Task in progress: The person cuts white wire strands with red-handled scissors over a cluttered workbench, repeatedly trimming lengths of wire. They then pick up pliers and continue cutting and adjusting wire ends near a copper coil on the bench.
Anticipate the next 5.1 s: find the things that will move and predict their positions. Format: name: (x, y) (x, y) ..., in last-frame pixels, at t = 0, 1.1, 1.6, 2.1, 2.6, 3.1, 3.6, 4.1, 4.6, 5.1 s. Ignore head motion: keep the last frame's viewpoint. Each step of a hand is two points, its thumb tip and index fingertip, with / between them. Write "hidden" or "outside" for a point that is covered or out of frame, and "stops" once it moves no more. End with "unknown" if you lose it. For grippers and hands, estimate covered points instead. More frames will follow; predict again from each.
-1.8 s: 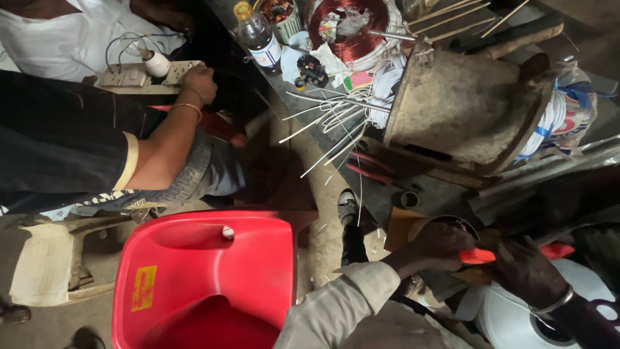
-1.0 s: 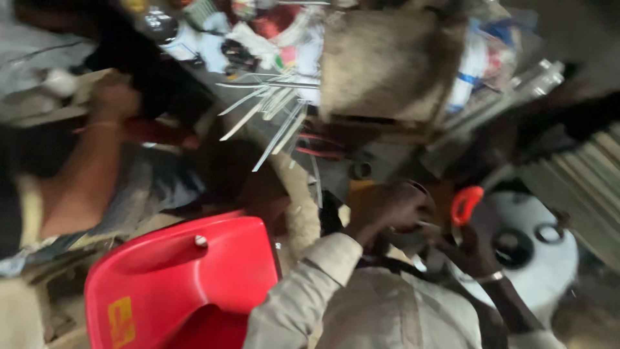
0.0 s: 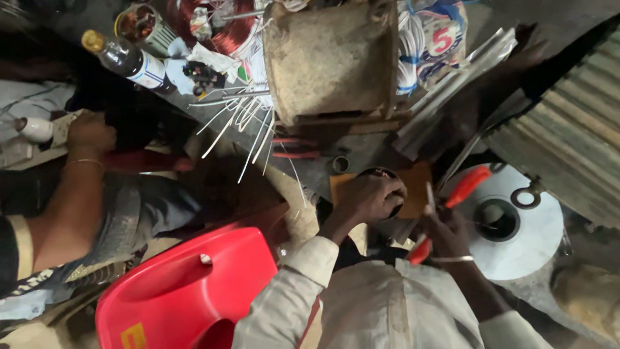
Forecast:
red-handled scissors: (441, 213) (444, 215) (436, 210) (441, 200) (446, 177) (438, 186) (471, 137) (493, 138) (448, 150) (473, 152)
left hand: (398, 202)/(400, 194) (403, 202)/(402, 196) (406, 198)/(404, 193) (406, 204)/(400, 189) (403, 195)/(401, 189) (407, 195)/(411, 190) (423, 177)/(425, 168) (421, 179)/(423, 172) (416, 181)/(417, 176) (414, 184)/(412, 180)
right hand: (422, 213)/(424, 209) (417, 217)/(421, 197) (421, 202)/(428, 192) (426, 211)/(410, 193) (432, 191)/(433, 166) (421, 199)/(430, 173) (421, 169)/(418, 147) (436, 165)/(423, 152) (438, 163)/(426, 153) (453, 163)/(449, 149)

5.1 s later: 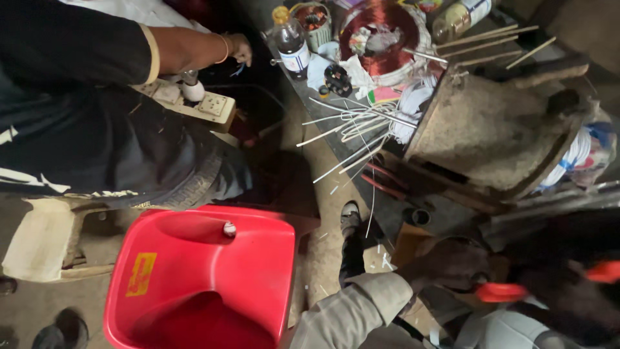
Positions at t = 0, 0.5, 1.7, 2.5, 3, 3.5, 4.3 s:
red-handled scissors: (547, 284) (491, 308) (494, 306) (520, 344) (524, 337) (517, 333) (488, 330)
left hand: (480, 283)/(479, 278) (481, 289)/(485, 284) (482, 307)/(482, 298) (483, 305)/(481, 298) (487, 302)/(486, 294) (485, 305)/(483, 298) (481, 302)/(478, 296)
right hand: (520, 283)/(521, 268) (477, 305)/(482, 286) (479, 315)/(491, 304) (496, 318)/(526, 326) (500, 314)/(528, 316) (497, 315)/(518, 316) (483, 313)/(495, 314)

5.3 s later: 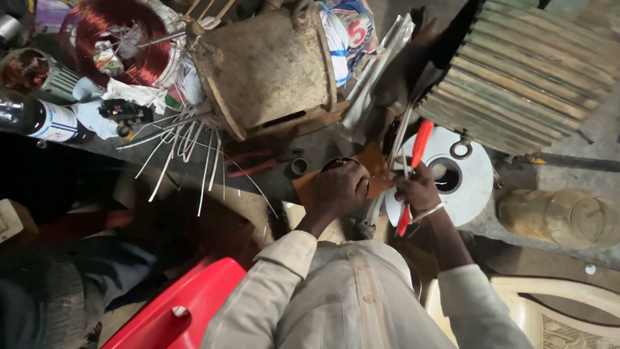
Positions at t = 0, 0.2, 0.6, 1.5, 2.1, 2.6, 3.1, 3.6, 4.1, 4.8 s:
red-handled scissors: (412, 176) (405, 193) (425, 194) (434, 166) (434, 151) (386, 148) (395, 167) (408, 180) (401, 181) (404, 173)
right hand: (393, 177)/(398, 161) (390, 185)/(394, 178) (407, 179)/(406, 189) (413, 163)/(419, 171) (407, 186)/(417, 160) (377, 181)/(367, 155) (381, 184)/(383, 177) (394, 176)/(394, 177) (374, 183)/(386, 173) (385, 183)/(388, 167)

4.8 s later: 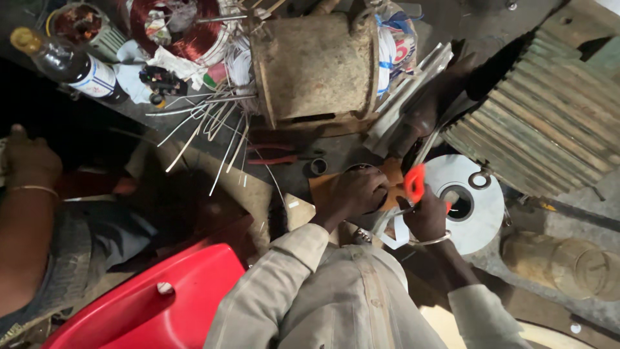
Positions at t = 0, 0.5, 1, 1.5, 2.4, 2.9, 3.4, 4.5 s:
red-handled scissors: (422, 194) (429, 175) (402, 190) (419, 197) (414, 162) (402, 164) (429, 203) (401, 197)
right hand: (401, 200)/(408, 185) (409, 179)/(423, 168) (387, 188)/(391, 190) (406, 194)/(410, 193) (405, 195)/(396, 172) (394, 204)/(381, 168) (410, 198)/(421, 195) (389, 190)/(389, 194)

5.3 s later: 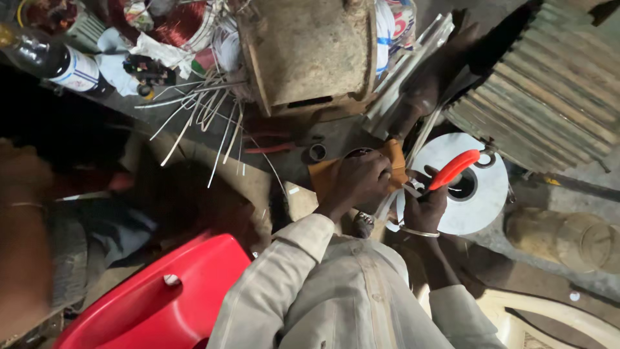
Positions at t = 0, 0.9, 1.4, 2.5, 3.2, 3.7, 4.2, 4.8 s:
red-handled scissors: (430, 189) (420, 197) (415, 204) (417, 184) (405, 184) (423, 190) (418, 186) (446, 153)
right hand: (408, 188)/(428, 169) (401, 202)/(421, 178) (395, 209)/(415, 184) (399, 188)/(413, 161) (386, 180)/(401, 167) (409, 176)/(412, 172) (398, 183)/(407, 173) (426, 157)/(430, 148)

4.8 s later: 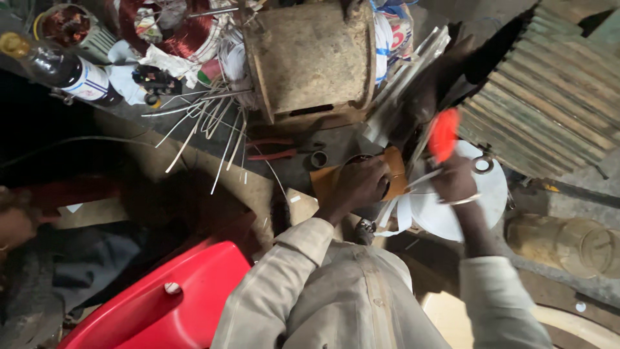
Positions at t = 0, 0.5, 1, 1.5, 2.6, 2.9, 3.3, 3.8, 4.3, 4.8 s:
red-handled scissors: (446, 160) (427, 174) (408, 168) (424, 187) (402, 191) (407, 186) (410, 179) (441, 155) (402, 151) (407, 158)
right hand: (426, 164)/(430, 155) (403, 176)/(407, 164) (397, 170)/(410, 155) (411, 191)/(424, 179) (398, 182)/(401, 186) (400, 182)/(405, 182) (398, 182)/(399, 181) (432, 182)/(422, 163) (406, 174)/(392, 173) (413, 178)/(397, 173)

